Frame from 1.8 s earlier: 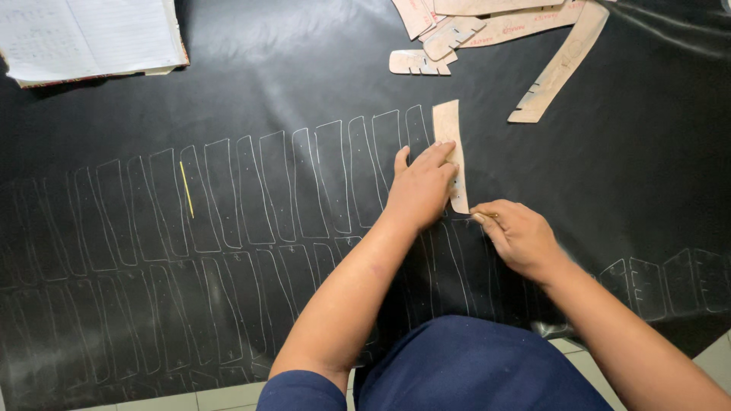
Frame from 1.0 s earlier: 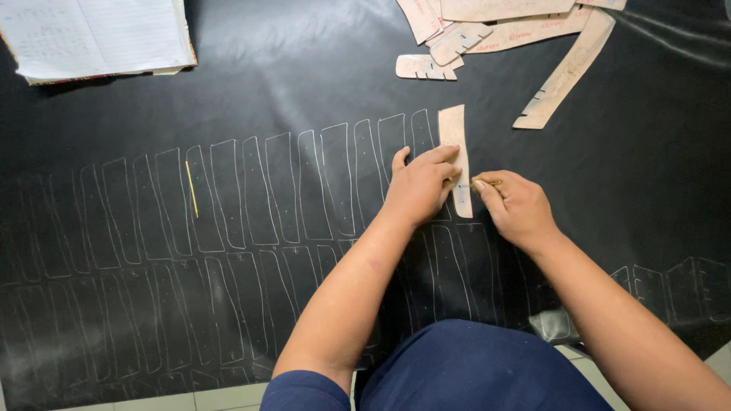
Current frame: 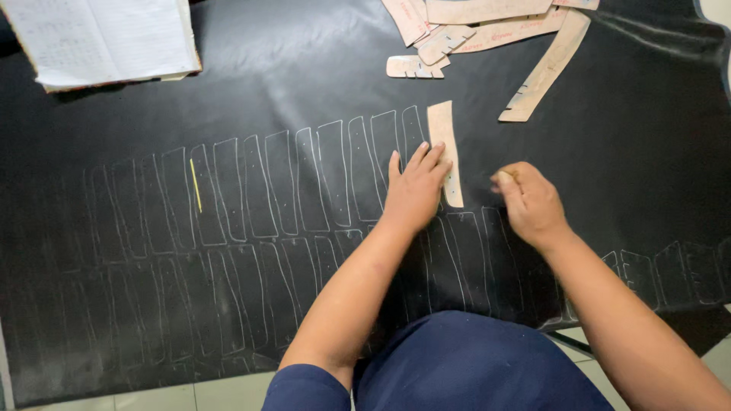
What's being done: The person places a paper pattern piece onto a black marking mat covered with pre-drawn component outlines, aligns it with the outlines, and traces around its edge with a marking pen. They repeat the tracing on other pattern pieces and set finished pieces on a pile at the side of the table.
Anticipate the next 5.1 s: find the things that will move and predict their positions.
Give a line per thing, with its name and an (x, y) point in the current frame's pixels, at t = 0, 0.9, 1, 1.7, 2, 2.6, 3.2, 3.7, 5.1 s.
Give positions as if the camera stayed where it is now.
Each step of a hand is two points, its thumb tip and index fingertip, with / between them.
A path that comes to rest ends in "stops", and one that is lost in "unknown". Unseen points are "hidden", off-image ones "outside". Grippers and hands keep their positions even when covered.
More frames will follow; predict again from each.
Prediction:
tapered beige paper pattern piece: (447, 153) (447, 153) (447, 153) (447, 153) (447, 153) (447, 153) (447, 153) (447, 153) (480, 158)
thin yellow marking pen: (503, 178) (539, 188) (539, 189) (541, 188) (542, 188) (546, 192) (546, 192) (546, 190) (521, 188)
left hand: (439, 180)/(449, 161) (438, 254)/(434, 226) (436, 256)/(432, 228) (338, 243)/(320, 227) (340, 243)/(322, 227) (386, 225)/(358, 205) (436, 214)/(427, 187) (448, 209)/(434, 181) (463, 206)/(450, 179)
right hand: (500, 178)/(497, 179) (536, 194)/(536, 186) (536, 194)/(536, 186) (537, 195)/(537, 187) (536, 194)/(537, 183) (541, 194)/(542, 182) (546, 194)/(545, 177) (547, 191)/(547, 176) (505, 192)/(504, 170)

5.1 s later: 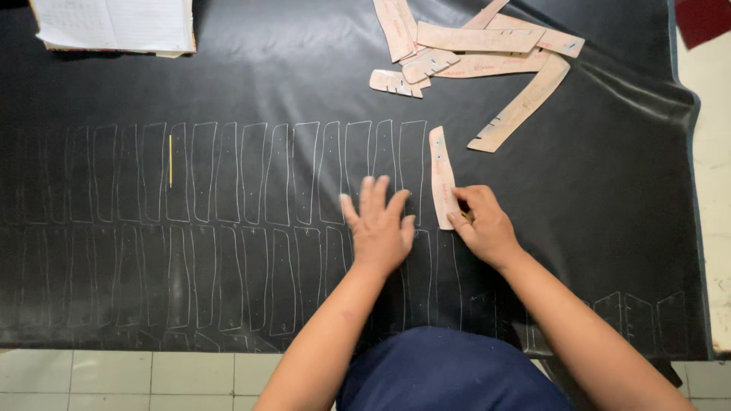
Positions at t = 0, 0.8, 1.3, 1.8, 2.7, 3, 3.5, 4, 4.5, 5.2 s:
thin yellow marking pen: (466, 215) (469, 199) (469, 202) (468, 202) (467, 203) (464, 203) (447, 173) (437, 135) (444, 112) (461, 216)
left hand: (413, 223)/(405, 194) (431, 214)/(429, 186) (431, 214)/(429, 188) (431, 215)/(429, 188) (431, 215)/(428, 187) (434, 214)/(438, 192) (452, 219)/(439, 192) (450, 211)/(444, 205) (443, 208)/(443, 197) (437, 206)/(442, 182)
right hand: (451, 216)/(453, 195) (457, 214)/(454, 185) (456, 215)/(454, 186) (455, 214)/(452, 185) (454, 214)/(452, 184) (454, 216)/(452, 188) (437, 174)/(437, 173) (431, 137)/(432, 136) (440, 113)/(442, 111) (462, 220)/(459, 213)

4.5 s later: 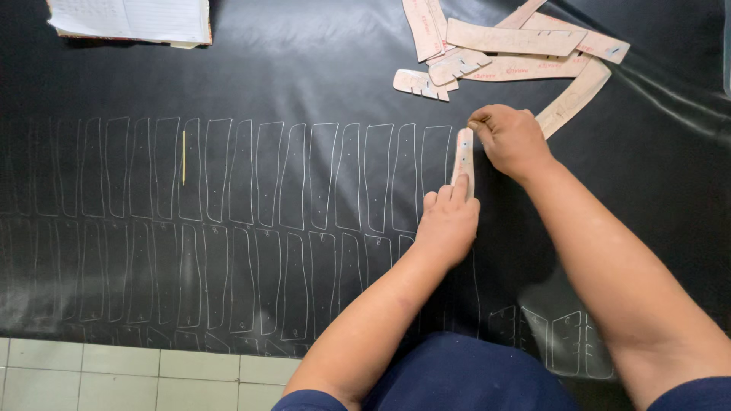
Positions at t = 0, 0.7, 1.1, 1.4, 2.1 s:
thin yellow marking pen: (475, 122) (488, 233) (489, 243) (482, 238) (493, 181)
left hand: (468, 224)/(468, 212) (461, 220)/(467, 195) (461, 224)/(467, 189) (458, 210)/(461, 195) (458, 202)/(457, 191)
right hand: (472, 123)/(473, 121) (489, 238)/(485, 231) (493, 248)/(490, 242) (476, 244)/(473, 236) (481, 179)/(480, 176)

